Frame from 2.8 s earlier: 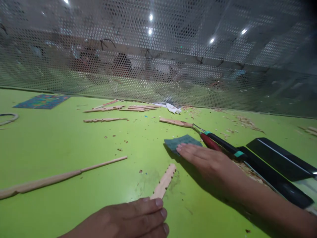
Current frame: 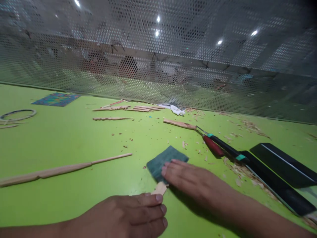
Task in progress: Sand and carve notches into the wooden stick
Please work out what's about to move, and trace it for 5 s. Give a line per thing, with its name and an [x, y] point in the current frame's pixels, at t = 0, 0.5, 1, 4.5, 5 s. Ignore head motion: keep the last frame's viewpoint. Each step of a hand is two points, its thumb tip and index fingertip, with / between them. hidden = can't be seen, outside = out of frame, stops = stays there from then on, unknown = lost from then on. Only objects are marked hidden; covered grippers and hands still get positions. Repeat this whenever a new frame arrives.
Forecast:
dark green sandpaper piece: [165, 163] [182, 145] [177, 155] [167, 174] [177, 161]
right hand: [182, 182]/[163, 176] [195, 162]/[176, 152] [194, 171]/[175, 162] [179, 184]/[173, 184] [182, 177]/[177, 178]

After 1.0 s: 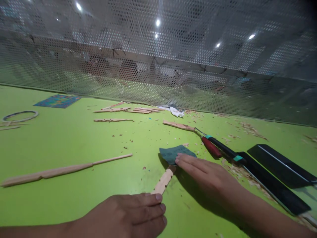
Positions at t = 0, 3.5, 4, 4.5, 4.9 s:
notched flat wooden stick: [162, 184] hidden [161, 191] [159, 194] [159, 196]
dark green sandpaper piece: [176, 155] [166, 175] [176, 162] [176, 156] [175, 158]
right hand: [193, 172]/[174, 162] [178, 184]/[172, 184] [181, 178]/[177, 178] [191, 166]/[177, 160] [190, 171]/[176, 167]

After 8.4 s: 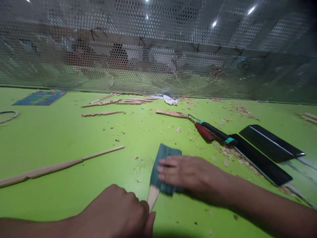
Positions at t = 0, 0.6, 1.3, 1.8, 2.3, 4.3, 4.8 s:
notched flat wooden stick: [153, 195] [150, 203] [152, 198] [154, 186] [153, 192] [150, 180] [149, 181]
dark green sandpaper piece: [166, 167] [165, 176] [168, 171] [168, 153] [165, 163] [177, 140] [169, 146]
left hand: [142, 210]/[131, 230] [143, 210]/[135, 228] [142, 213]/[135, 231] [139, 211]/[130, 233] [139, 212]/[132, 231] [127, 211]/outside [137, 210]/[126, 227]
right hand: [174, 176]/[159, 175] [175, 181]/[159, 175] [173, 191]/[159, 178] [170, 174]/[161, 172] [167, 186]/[156, 177] [179, 146]/[172, 147] [174, 161]/[159, 157]

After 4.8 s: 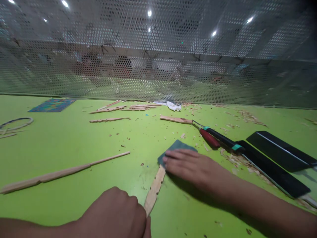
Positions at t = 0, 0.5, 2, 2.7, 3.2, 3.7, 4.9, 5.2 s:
notched flat wooden stick: [155, 189] [156, 187] hidden [143, 180] [159, 189] [153, 183] [147, 175] [150, 177]
dark green sandpaper piece: [175, 152] [184, 140] stops
left hand: [143, 219]/[133, 237] [132, 224]/outside unknown
right hand: [180, 169]/[165, 164] [190, 155]/[173, 150] [186, 153]/[169, 150] [184, 153]/[169, 151] [185, 153]/[170, 151] [185, 154]/[171, 151] [186, 154]/[169, 152] [184, 154]/[168, 152]

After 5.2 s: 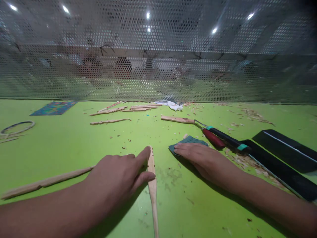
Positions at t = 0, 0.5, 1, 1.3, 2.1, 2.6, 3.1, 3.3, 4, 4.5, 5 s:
notched flat wooden stick: [152, 180] [152, 176] [152, 178] [152, 175] [151, 175] [152, 176] [153, 178] [152, 176] [150, 165] [151, 134] [158, 151]
dark green sandpaper piece: [187, 143] [186, 144] [186, 144] [186, 144] [186, 144] [186, 144] [185, 145] [185, 145] [186, 145] [190, 141] [193, 137]
left hand: [150, 171]/[148, 151] [151, 174]/[149, 149] [155, 174]/[148, 150] [152, 172]/[148, 150] [149, 176]/[147, 151] [151, 179]/[148, 151] [156, 189]/[148, 149] [156, 188]/[148, 148] [154, 207]/[151, 207] [140, 148]/[141, 142] [143, 161]/[139, 164]
right hand: [187, 156]/[171, 153] [186, 157]/[170, 154] [185, 157]/[170, 154] [186, 157]/[170, 155] [186, 158]/[171, 154] [186, 158]/[172, 155] [187, 158]/[172, 154] [186, 158]/[173, 155] [187, 159]/[173, 156] [190, 153]/[176, 148] [196, 146]/[183, 139]

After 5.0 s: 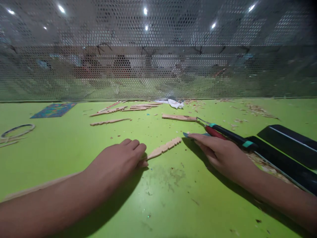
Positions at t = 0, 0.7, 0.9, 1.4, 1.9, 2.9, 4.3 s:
notched flat wooden stick: [159, 151] [166, 147] [166, 147] [173, 142] [178, 140] [176, 148] [155, 160]
dark green sandpaper piece: [196, 135] [196, 135] [195, 136] [197, 136] [200, 135] [202, 137] [174, 146]
left hand: [144, 161]/[141, 164] [160, 164]/[165, 152] [160, 164]/[165, 153] [169, 168]/[170, 148] [177, 143]/[178, 142] [174, 149]/[177, 144] [157, 160]/[146, 167]
right hand: [199, 144]/[186, 137] [198, 145]/[183, 138] [197, 145]/[182, 138] [196, 145]/[184, 140] [195, 144]/[184, 141] [195, 145]/[183, 145] [170, 160]/[157, 155]

